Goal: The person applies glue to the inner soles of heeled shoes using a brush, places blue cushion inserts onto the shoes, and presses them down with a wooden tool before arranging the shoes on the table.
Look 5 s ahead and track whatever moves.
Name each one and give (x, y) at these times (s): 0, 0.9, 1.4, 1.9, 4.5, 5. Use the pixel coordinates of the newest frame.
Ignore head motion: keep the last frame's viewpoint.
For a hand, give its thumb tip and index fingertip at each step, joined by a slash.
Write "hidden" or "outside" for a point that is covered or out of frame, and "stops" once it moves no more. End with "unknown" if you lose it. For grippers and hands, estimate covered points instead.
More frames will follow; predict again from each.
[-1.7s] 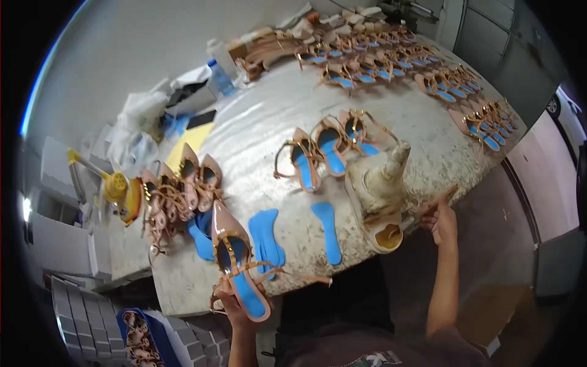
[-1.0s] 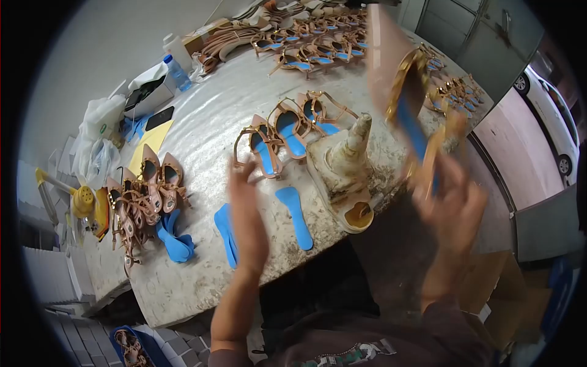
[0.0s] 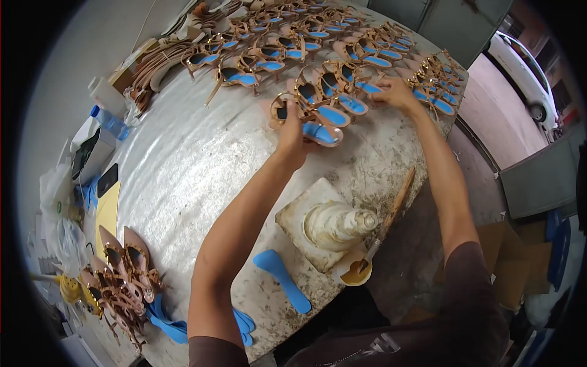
studded pink shoe with blue insert: (307, 127) (294, 124) (297, 118) stops
left hand: (290, 100)/(312, 111) (266, 117)/(289, 114) (277, 111)/(302, 111) (263, 129)/(275, 138) unknown
right hand: (370, 96)/(370, 90) (327, 64)/(319, 63) (369, 71)/(382, 67) (377, 97)/(396, 91) unknown

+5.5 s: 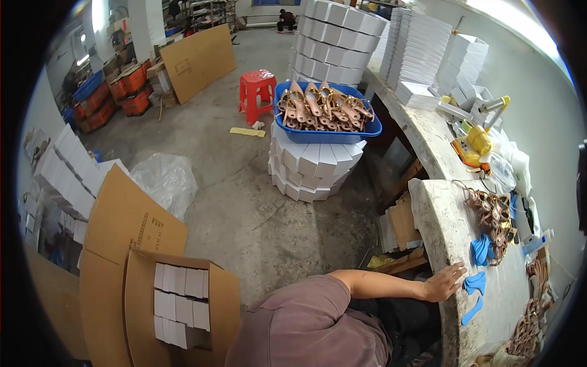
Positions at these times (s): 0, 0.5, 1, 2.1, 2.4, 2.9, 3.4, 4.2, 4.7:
crusted glue dispenser pot: (486, 362) (486, 362) (486, 362) (486, 362) (486, 362) (486, 362) (491, 335) (486, 337) (486, 337)
left hand: (458, 286)/(465, 269) (462, 299)/(467, 283) (479, 312)/(470, 330) (450, 312)/(440, 311) (468, 307)/(473, 306) (492, 352)/(509, 338) (491, 343)/(512, 328) (474, 314)/(475, 313) (492, 321)/(483, 330)
right hand: (447, 366)/outside (427, 353)/(435, 353) (431, 334)/(455, 325) (452, 337)/(474, 330) (452, 349)/(466, 344) outside outside outside (494, 346)/(482, 331)

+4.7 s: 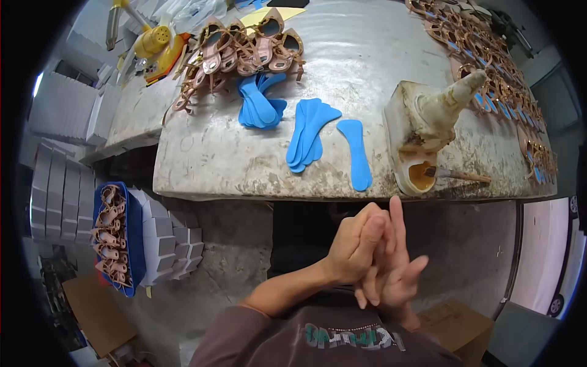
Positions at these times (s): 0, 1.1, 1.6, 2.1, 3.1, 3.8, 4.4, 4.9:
wooden-handled glue brush: (459, 175) (459, 175) (459, 175) (459, 175) (459, 175) (459, 175) (459, 175) (496, 250)
studded pink pointed shoe: hidden hidden hidden hidden hidden (183, 91) (314, 219) (325, 196)
left hand: (378, 218)/(383, 235) (333, 210)/(381, 224) (325, 209)/(340, 258) (338, 236)/(348, 251) (196, 101)/(201, 100) (177, 105)/(195, 85) (306, 228)/(321, 211) (323, 212)/(328, 190)
right hand: (437, 250)/(394, 202) (424, 246)/(377, 210) (395, 258)/(349, 226) (395, 255)/(356, 222) (410, 239)/(400, 245) (468, 209)/(463, 202) (472, 199)/(477, 186) (523, 248)/(508, 232)

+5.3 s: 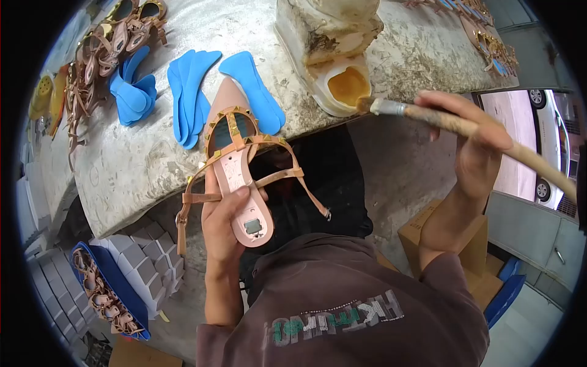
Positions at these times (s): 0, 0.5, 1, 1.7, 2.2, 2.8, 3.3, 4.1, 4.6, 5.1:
wooden-handled glue brush: (468, 128) (451, 94) (457, 110) (278, 149) (269, 194) (276, 209) (347, 191) (284, 217) (276, 234) (242, 153)
studded pink pointed shoe: (237, 165) (236, 162) (237, 166) (236, 176) (224, 181) (225, 180) (221, 177) (234, 154) (233, 172) (219, 182)
left hand: (244, 191)/(232, 154) (227, 182)/(228, 154) (195, 174)/(227, 147) (169, 179)/(220, 147) (157, 173)/(208, 136) (166, 162)/(216, 132) (164, 189)/(208, 143) (192, 227)/(207, 161) (165, 204)/(212, 151) (149, 188)/(210, 141)
right hand: (507, 135)/(432, 95) (474, 75)/(437, 71) (490, 106)/(471, 93) (236, 129)/(253, 143) (277, 167)/(283, 181) (268, 214)/(273, 185) (412, 251)/(338, 187) (255, 177)/(260, 167) (271, 226)/(276, 223) (220, 112)/(231, 116)

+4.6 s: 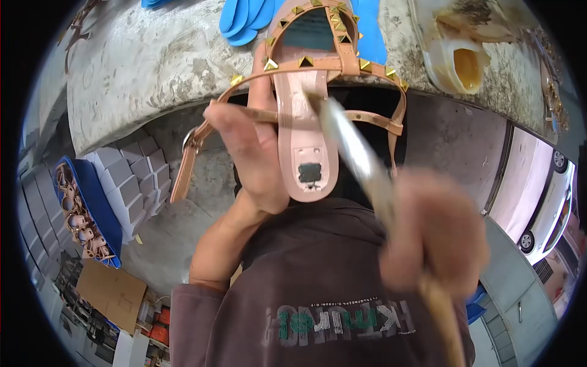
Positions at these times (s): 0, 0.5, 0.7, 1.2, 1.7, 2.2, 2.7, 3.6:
wooden-handled glue brush: (399, 229) (419, 77) (343, 105) (544, 90) outside hidden (315, 55) (294, 52)
studded pink pointed shoe: (307, 96) (283, 105) (279, 105) (273, 100) (115, 165) (293, 68) (289, 96) (290, 91)
blue cushion insert: hidden hidden hidden hidden outside hidden (281, 124) (289, 103)
left hand: (178, 119)/(272, 59) (157, 83)/(279, 43) (161, 83)/(292, 43) (146, 91)/(276, 38) (88, 236)/(98, 161) (226, 59)/(304, 64) (227, 101)/(309, 98) (304, 170)/(304, 108)
right hand: (393, 215)/(404, 212) outside/(434, 14) (267, 7)/(326, 49) unknown

